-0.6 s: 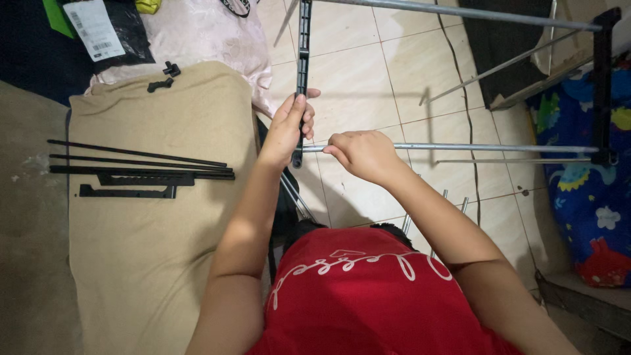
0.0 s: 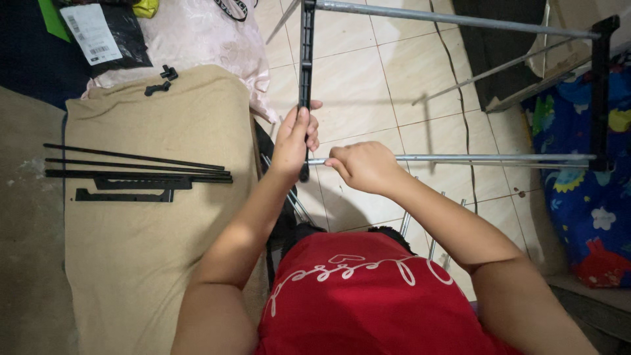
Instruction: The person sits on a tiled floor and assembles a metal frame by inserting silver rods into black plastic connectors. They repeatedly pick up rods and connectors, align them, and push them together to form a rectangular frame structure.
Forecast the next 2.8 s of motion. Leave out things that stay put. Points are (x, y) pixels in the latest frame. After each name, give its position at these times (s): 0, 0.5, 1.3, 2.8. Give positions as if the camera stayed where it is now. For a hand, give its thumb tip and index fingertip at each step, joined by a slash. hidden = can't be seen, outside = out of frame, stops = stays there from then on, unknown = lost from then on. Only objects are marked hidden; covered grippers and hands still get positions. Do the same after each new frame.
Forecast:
metal frame of silver rods and black connectors: (452, 91) (466, 98) (365, 115) (357, 102)
left hand: (303, 111)/(319, 109) (316, 124)/(329, 118) (343, 171)/(354, 166) (315, 140)/(311, 145)
right hand: (328, 164)/(338, 165) (335, 173)/(347, 175) (431, 177)/(438, 159) (379, 181)/(380, 181)

